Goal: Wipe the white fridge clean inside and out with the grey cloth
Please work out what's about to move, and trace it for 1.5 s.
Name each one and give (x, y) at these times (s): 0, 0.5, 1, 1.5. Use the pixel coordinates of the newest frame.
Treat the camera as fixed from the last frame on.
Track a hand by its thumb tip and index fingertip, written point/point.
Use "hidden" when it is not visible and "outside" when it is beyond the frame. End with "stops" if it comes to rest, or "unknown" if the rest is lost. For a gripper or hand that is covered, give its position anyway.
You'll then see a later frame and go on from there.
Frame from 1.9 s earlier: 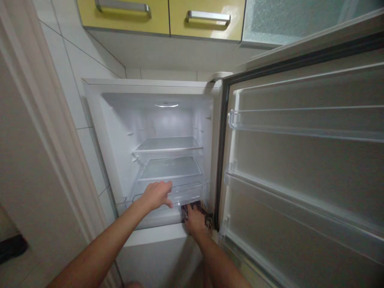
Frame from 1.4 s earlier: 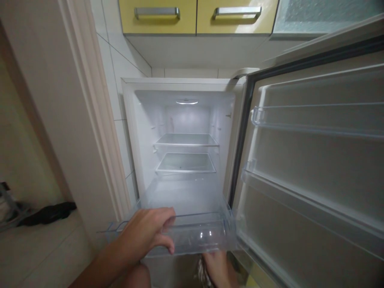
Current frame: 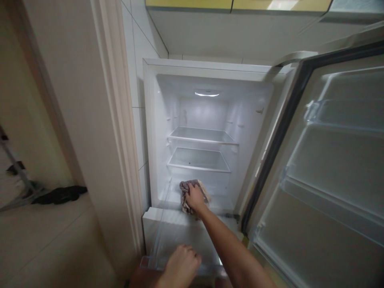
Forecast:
grey patterned cloth: (193, 196) (187, 232) (215, 195) (180, 190)
left hand: (198, 273)/(199, 264) (190, 279)/(192, 263) (191, 277)/(192, 264) (193, 264)/(194, 263)
right hand: (186, 192)/(188, 186) (183, 241)/(179, 239) (206, 204)/(208, 198) (171, 193)/(173, 189)

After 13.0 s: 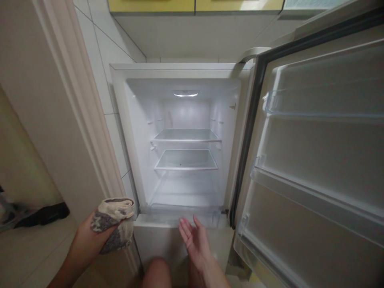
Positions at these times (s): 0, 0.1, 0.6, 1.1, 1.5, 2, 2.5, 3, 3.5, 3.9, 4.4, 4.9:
grey patterned cloth: (115, 223) (121, 223) (156, 235) (175, 248) (180, 254) (182, 250) (185, 276) (185, 271) (181, 229) (191, 223) (166, 162) (126, 67)
clear plastic fridge drawer: (183, 210) (183, 194) (183, 188) stops
left hand: (120, 218)/(114, 211) (126, 221)/(121, 212) (159, 221)/(160, 215) unknown
right hand: (192, 213)/(191, 218) (193, 205)/(194, 208) (162, 242)/(160, 221) (178, 236)/(179, 228) (189, 235)/(191, 220) (186, 242)/(188, 241) (186, 252)/(187, 254) (194, 244)/(194, 246) (197, 242)/(191, 236) (204, 222)/(191, 226) unknown

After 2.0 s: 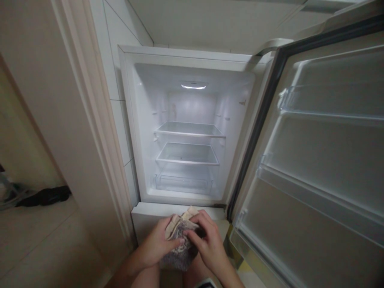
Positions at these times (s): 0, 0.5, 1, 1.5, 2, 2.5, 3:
grey patterned cloth: (181, 238) (184, 262) (184, 257) (181, 219) (191, 214) (172, 154) (138, 48)
left hand: (184, 241)/(182, 219) (184, 226)/(196, 237) (181, 228)/(187, 225) (185, 230)/(187, 216) (169, 211)/(175, 211) (179, 203)/(185, 191) (157, 213)/(162, 207)
right hand: (186, 231)/(188, 230) (186, 240)/(187, 243) (194, 234)/(194, 235) (196, 232)/(190, 226) (204, 214)/(190, 217) unknown

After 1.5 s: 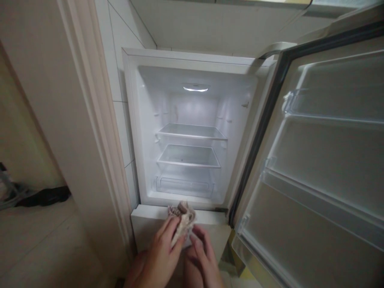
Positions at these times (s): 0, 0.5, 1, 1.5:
grey patterned cloth: (182, 222) (192, 218) (173, 155) (142, 50)
left hand: (186, 234)/(188, 220) (170, 214)/(176, 214) (179, 206)/(186, 194) (157, 216)/(162, 209)
right hand: (198, 237)/(191, 230) (206, 218)/(191, 220) unknown

